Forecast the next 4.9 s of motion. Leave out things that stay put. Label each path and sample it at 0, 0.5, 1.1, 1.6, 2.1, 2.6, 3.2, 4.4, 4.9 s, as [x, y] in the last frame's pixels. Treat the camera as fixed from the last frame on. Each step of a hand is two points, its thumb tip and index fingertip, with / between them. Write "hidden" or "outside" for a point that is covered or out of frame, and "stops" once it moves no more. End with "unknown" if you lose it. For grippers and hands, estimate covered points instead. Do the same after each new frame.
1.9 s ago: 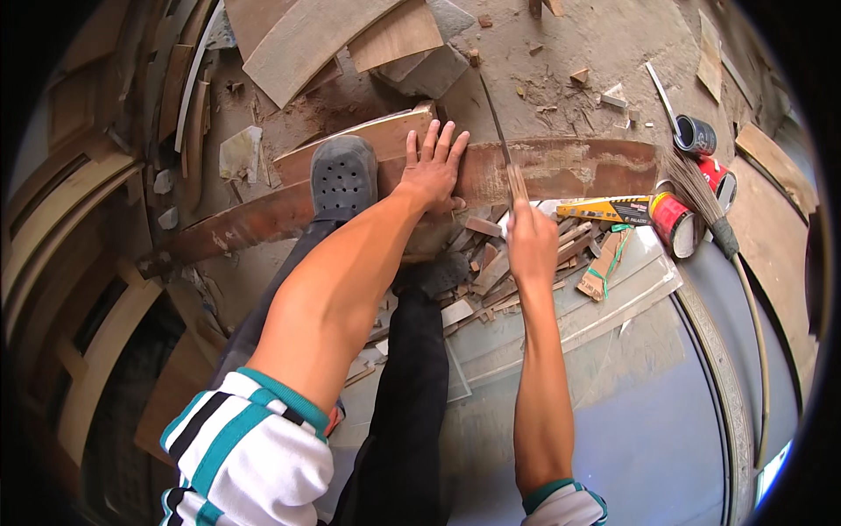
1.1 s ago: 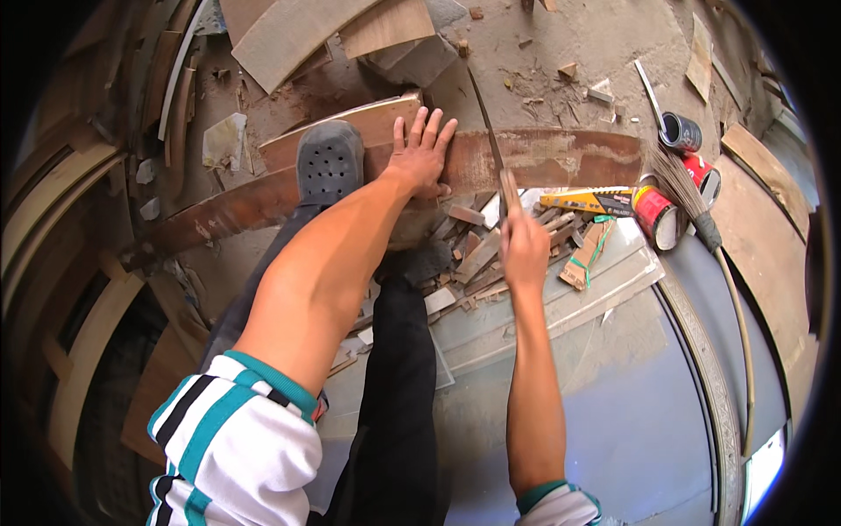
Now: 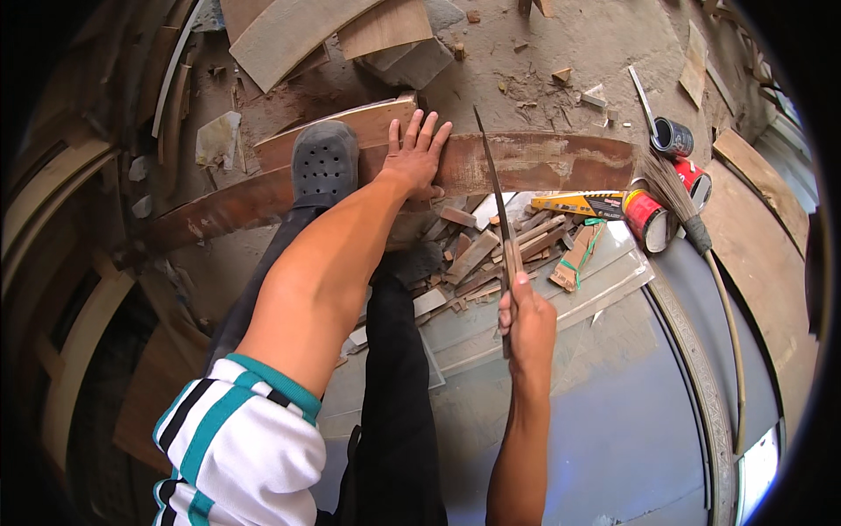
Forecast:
hand saw with wooden handle: [505, 230] [500, 238] [499, 166] [499, 172] [499, 172] [501, 177] [493, 185] [501, 191] [499, 209]
right hand: [523, 263]/[503, 300] [514, 290]/[496, 328] [508, 200]/[497, 235] [510, 208]/[500, 241] [509, 205]/[495, 243] [519, 208]/[501, 244] [505, 223]/[486, 255] [507, 216]/[495, 243] [512, 249]/[497, 274]

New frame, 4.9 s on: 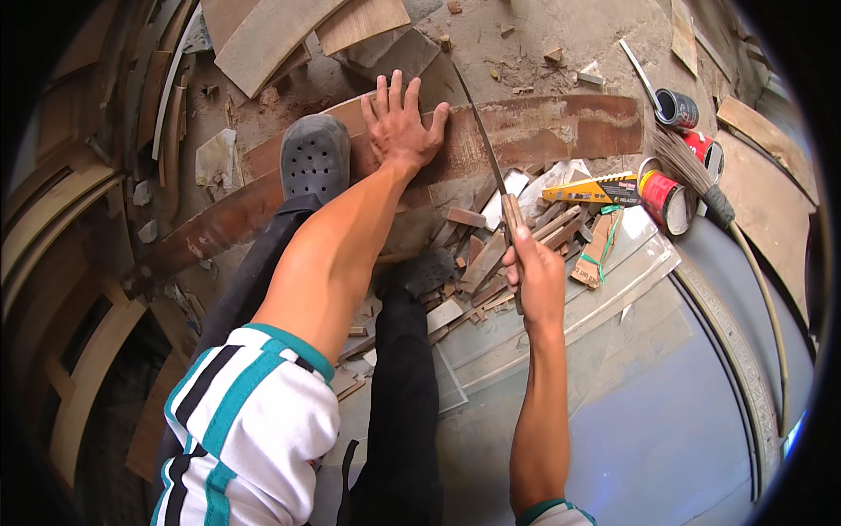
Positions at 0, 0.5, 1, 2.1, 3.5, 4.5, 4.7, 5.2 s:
hand saw with wooden handle: [501, 187] [511, 194] [505, 157] [503, 188] [507, 237] [512, 191] [515, 245] [502, 242]
left hand: [441, 107]/[416, 79] [426, 103]/[403, 75] [425, 104]/[407, 78] [424, 106]/[406, 78] [422, 109]/[402, 81] [426, 110]/[407, 81] [422, 107]/[404, 79] [417, 105]/[398, 77]
right hand: [521, 229]/[508, 262] [530, 270]/[528, 298] [543, 195]/[518, 257] [521, 227]/[507, 266] [523, 293]/[504, 312] [528, 250]/[517, 288] [531, 310]/[519, 350] [516, 305]/[496, 318]

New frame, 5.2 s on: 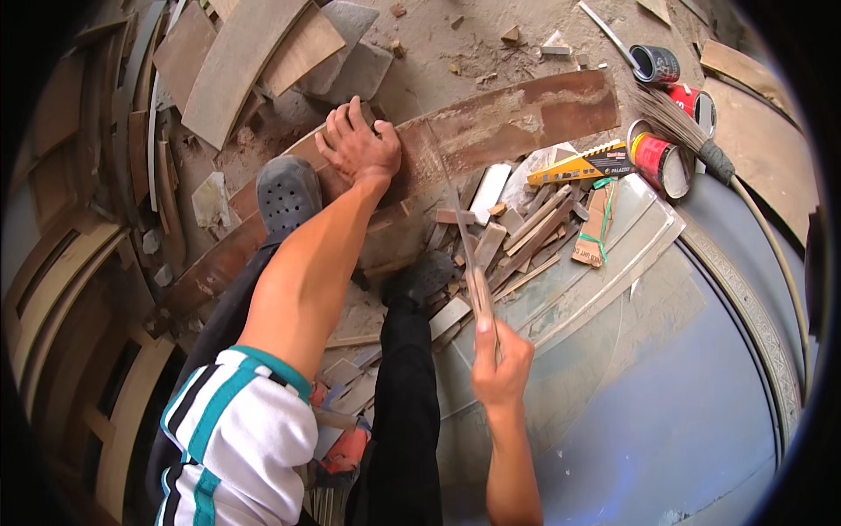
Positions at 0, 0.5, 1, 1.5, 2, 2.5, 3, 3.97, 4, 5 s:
hand saw with wooden handle: [468, 254] [468, 254] [474, 249] [465, 227] [470, 211] [462, 182] [450, 150] [450, 152] [447, 147] [452, 155]
right hand: [484, 316]/[473, 327] [483, 315]/[475, 331] [495, 306]/[483, 320] [484, 274]/[479, 307] [497, 263]/[486, 299] [496, 218]/[487, 259] [470, 187]/[466, 211] [476, 211]/[473, 244] [467, 182]/[466, 216] [474, 199]/[469, 230]

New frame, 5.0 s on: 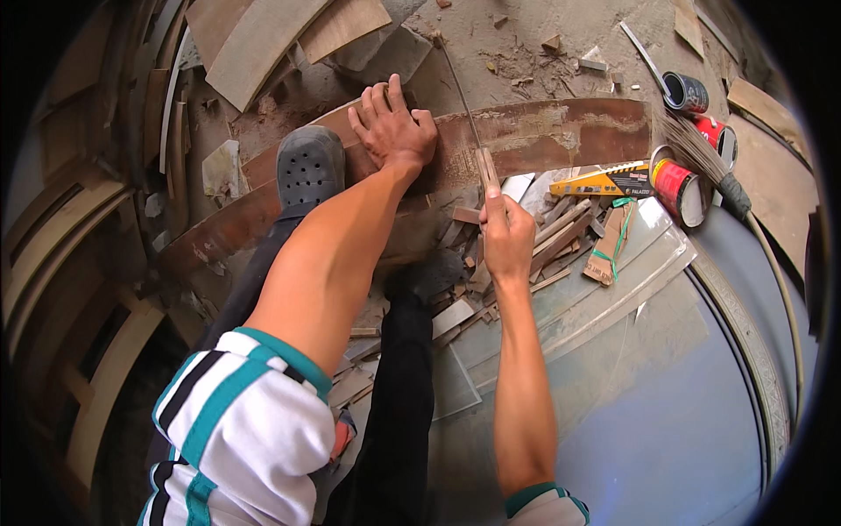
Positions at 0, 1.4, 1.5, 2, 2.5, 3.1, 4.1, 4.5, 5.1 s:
hand saw with wooden handle: [480, 147] [481, 152] [479, 169] [480, 180] [494, 192] [499, 254] [503, 271] [488, 213] [474, 178]
right hand: [498, 194]/[488, 226] [499, 194]/[489, 227] [497, 221]/[487, 251] [506, 240]/[494, 271] [517, 242]/[503, 276] [519, 310]/[504, 344] [520, 338]/[506, 357] [500, 273]/[490, 291] [488, 235]/[487, 255]

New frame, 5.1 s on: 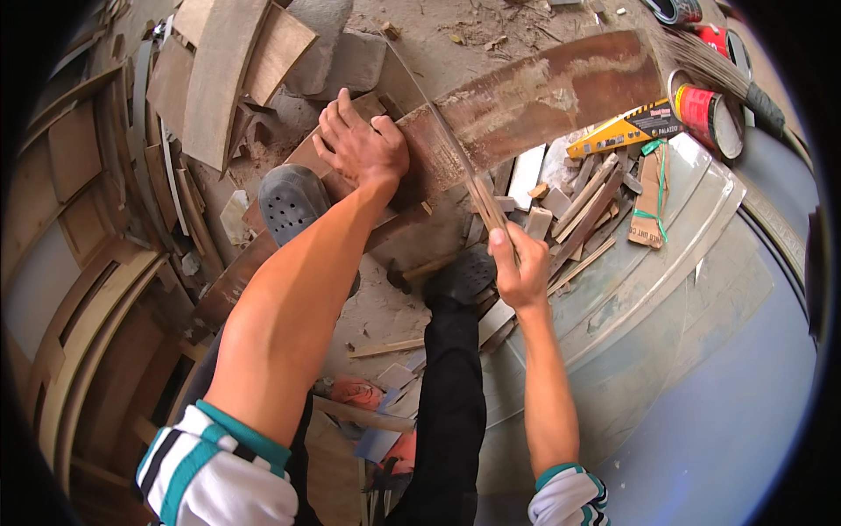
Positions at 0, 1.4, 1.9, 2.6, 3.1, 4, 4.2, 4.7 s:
hand saw with wooden handle: [467, 167] [485, 230] [478, 214] [468, 187] [456, 180] [475, 194] [462, 123] [468, 114]
left hand: [376, 116]/[341, 90] [465, 240]/[473, 266] [476, 376]/[464, 325] [387, 306]/[382, 262] [396, 331]/[390, 285] [414, 392]/[427, 350] [387, 387]/[400, 345] [404, 375]/[405, 328]
right hand: [496, 229]/[505, 250] [537, 280]/[541, 298] [502, 246]/[530, 271] [496, 227]/[506, 243] [485, 220]/[497, 234] [511, 230]/[507, 279] [486, 148]/[498, 191] [487, 132]/[504, 170]

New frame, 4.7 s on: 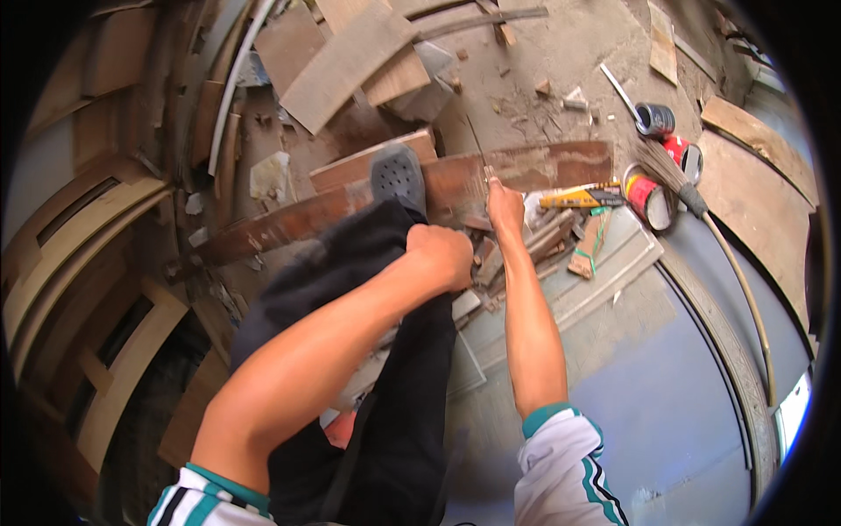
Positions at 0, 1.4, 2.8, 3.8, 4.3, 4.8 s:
hand saw with wooden handle: [485, 164] [484, 169] [484, 195] [490, 181] [488, 174] [484, 190]
left hand: [452, 276]/[449, 259] [448, 291]/[447, 278] [455, 266]/[450, 250] [450, 285]/[450, 271] [447, 289]/[445, 276] [442, 299]/[441, 286]
right hand: [495, 177]/[494, 198] [497, 191]/[495, 212] [488, 215]/[491, 237] [501, 200]/[500, 226] [498, 187]/[493, 215] [490, 208]/[487, 231]

